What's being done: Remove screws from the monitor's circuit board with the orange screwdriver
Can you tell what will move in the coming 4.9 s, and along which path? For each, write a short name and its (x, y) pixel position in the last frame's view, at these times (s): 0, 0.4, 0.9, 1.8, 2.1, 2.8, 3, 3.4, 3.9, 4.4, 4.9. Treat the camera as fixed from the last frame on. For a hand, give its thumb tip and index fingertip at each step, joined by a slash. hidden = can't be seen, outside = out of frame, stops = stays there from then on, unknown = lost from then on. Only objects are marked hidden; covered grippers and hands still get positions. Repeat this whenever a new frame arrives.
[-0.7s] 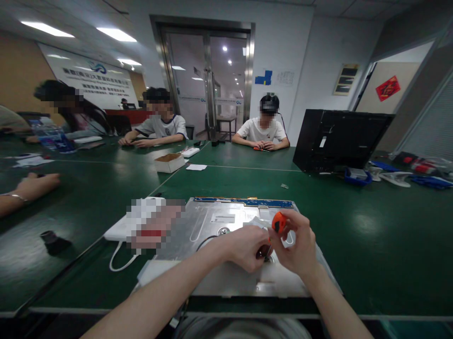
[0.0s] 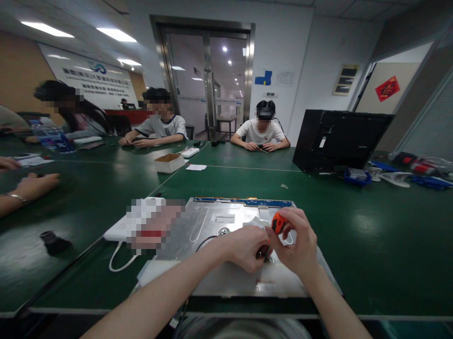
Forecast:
right hand: (271, 227)/(277, 216) (273, 227)/(281, 214) (274, 225)/(272, 213) (277, 226)/(273, 211) (273, 225)/(276, 209) (275, 226)/(271, 209) (277, 226)/(273, 208) (274, 226)/(281, 213) (275, 225)/(270, 208) (274, 224)/(284, 214) (276, 224)/(275, 209)

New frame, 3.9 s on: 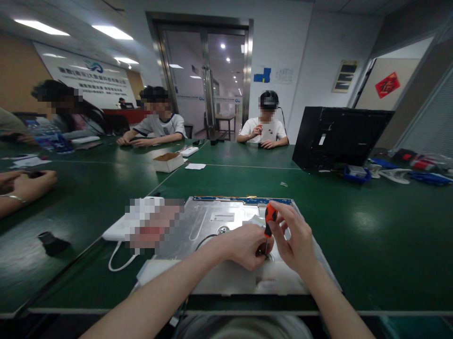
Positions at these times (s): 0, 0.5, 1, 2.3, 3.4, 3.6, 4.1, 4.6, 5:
orange and black screwdriver: (270, 222) (282, 227) (275, 221) (281, 227) (273, 223) (273, 222) (281, 226) (275, 223) (275, 223)
right hand: (274, 223)/(268, 206) (273, 222)/(283, 212) (275, 222)/(274, 207) (271, 226)/(282, 215) (274, 222)/(268, 207) (275, 224)/(271, 206) (274, 226)/(280, 211) (275, 225)/(275, 206) (276, 222)/(272, 206)

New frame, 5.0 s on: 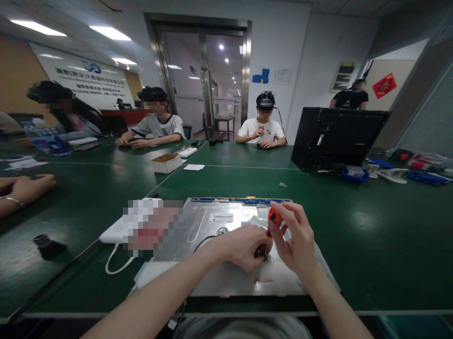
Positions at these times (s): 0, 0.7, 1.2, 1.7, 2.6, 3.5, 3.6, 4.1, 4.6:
right hand: (274, 223)/(270, 206) (271, 221)/(275, 210) (272, 224)/(279, 208) (275, 225)/(276, 209) (278, 225)/(277, 207) (276, 223)/(269, 205) (273, 223)/(273, 205) (274, 224)/(280, 209) (271, 223)/(283, 213)

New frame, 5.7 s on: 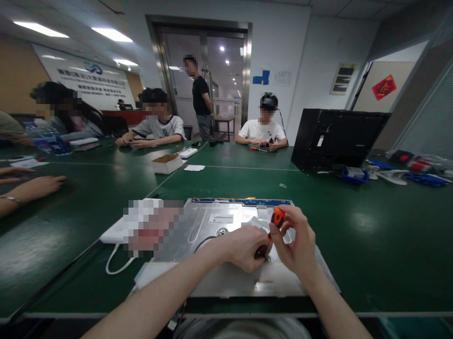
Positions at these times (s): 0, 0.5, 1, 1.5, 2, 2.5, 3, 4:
right hand: (274, 226)/(278, 210) (272, 224)/(282, 212) (279, 224)/(276, 204) (272, 224)/(272, 208) (269, 224)/(273, 204) (271, 224)/(273, 201) (271, 225)/(272, 204) (278, 225)/(286, 200)

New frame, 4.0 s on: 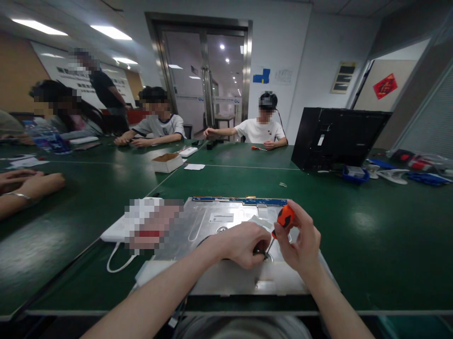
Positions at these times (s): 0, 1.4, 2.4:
orange and black screwdriver: (282, 223) (293, 251) (330, 222)
silver monitor panel with green circuit board: (238, 243) (239, 243) (303, 231)
left hand: (258, 259)/(262, 257) (179, 291)/(189, 258) (285, 307)/(270, 248)
right hand: (278, 223)/(286, 199) (290, 253)/(282, 240) (319, 219)/(321, 222)

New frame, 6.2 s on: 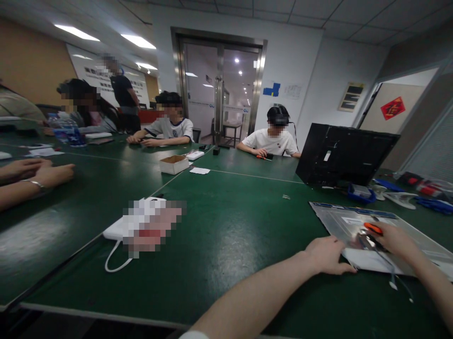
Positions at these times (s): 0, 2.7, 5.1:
orange and black screwdriver: hidden (356, 230) (296, 270)
silver monitor panel with green circuit board: (379, 236) (408, 239) (241, 246)
left hand: (360, 274)/(347, 249) (308, 277)/(305, 258) (239, 221)/(236, 223)

